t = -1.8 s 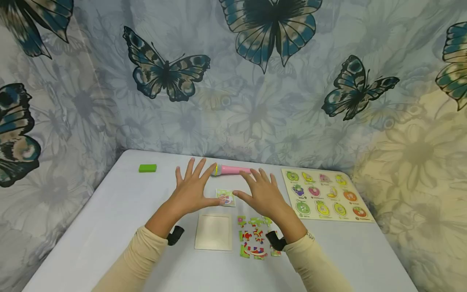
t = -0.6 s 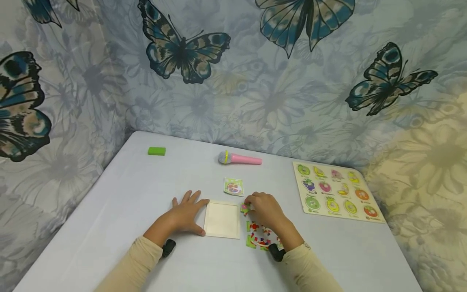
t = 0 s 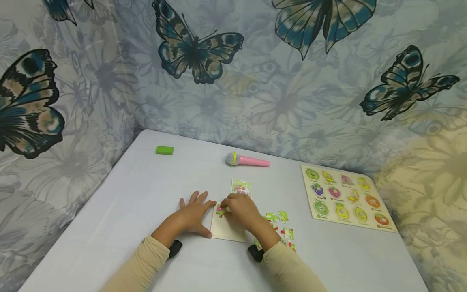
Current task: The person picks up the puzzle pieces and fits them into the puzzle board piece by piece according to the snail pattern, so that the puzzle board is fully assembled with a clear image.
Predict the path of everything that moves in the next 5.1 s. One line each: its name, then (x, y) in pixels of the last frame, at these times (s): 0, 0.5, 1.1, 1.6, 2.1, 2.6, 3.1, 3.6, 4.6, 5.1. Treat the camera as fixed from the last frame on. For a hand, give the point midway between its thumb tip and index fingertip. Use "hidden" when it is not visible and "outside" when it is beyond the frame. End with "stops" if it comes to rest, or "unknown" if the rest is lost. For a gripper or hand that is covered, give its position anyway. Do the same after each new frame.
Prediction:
green edge puzzle piece with white cloud: hidden hidden (271, 215) (272, 217) (253, 211) (232, 211) stops
green corner puzzle piece with white spots: (282, 216) (282, 216) (282, 216) (282, 216) (282, 216) (282, 216) (282, 216) (282, 216) (286, 216) (272, 215)
right hand: (229, 211) (230, 212) (273, 217) (278, 219) (259, 213) (239, 213) (239, 213) (258, 216) (291, 220) (277, 217)

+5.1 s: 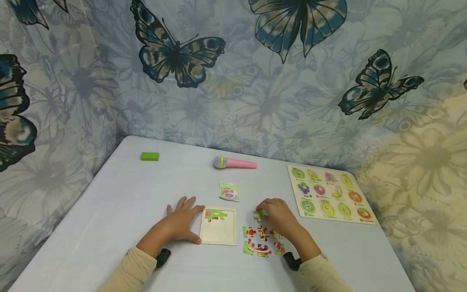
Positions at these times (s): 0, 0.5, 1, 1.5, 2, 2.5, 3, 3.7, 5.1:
green corner puzzle piece with white spots: (260, 215) (231, 215) stops
green edge puzzle piece with red shell patch: (249, 232) hidden hidden hidden (249, 231) (249, 231) (217, 226) (210, 223) (210, 223)
right hand: (265, 217) (236, 217) (235, 218) (246, 225) (255, 234) (255, 233) (225, 227) (218, 224) (270, 234)

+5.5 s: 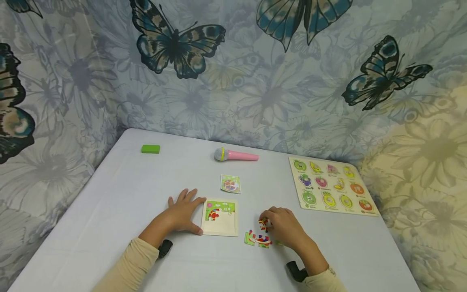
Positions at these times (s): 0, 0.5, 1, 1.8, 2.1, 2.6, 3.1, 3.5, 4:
red and yellow shell puzzle piece: (264, 225) (237, 218) (221, 218) stops
green and white edge puzzle piece: hidden hidden hidden hidden hidden (277, 224) (277, 224) (274, 223) (243, 216)
right hand: (270, 226) (245, 220) (229, 219) (245, 220) (273, 224) (286, 230) (286, 228) (284, 226) (252, 218)

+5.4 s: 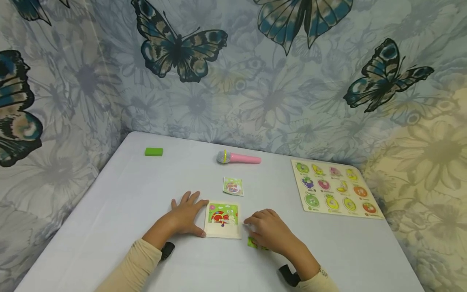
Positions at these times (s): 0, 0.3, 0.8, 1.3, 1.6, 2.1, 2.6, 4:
mostly green corner puzzle piece: (252, 243) (252, 241) (251, 240) (231, 233) (213, 230) stops
red and purple striped puzzle piece: (264, 247) (264, 247) (264, 247) (264, 247) (264, 247) (264, 247) hidden (253, 238)
right hand: (254, 231) (259, 243) (259, 242) (240, 234) (223, 231) (219, 229) (227, 230) (262, 237)

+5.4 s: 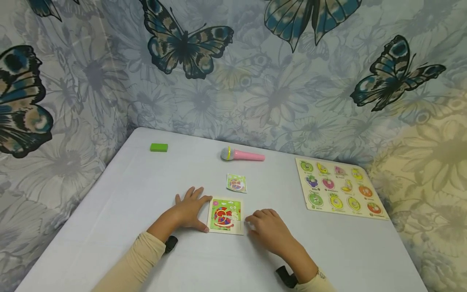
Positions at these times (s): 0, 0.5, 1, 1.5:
green and red corner puzzle piece: hidden (283, 240) (269, 236) (237, 225)
right hand: (254, 229) (290, 236) (277, 232) (244, 226)

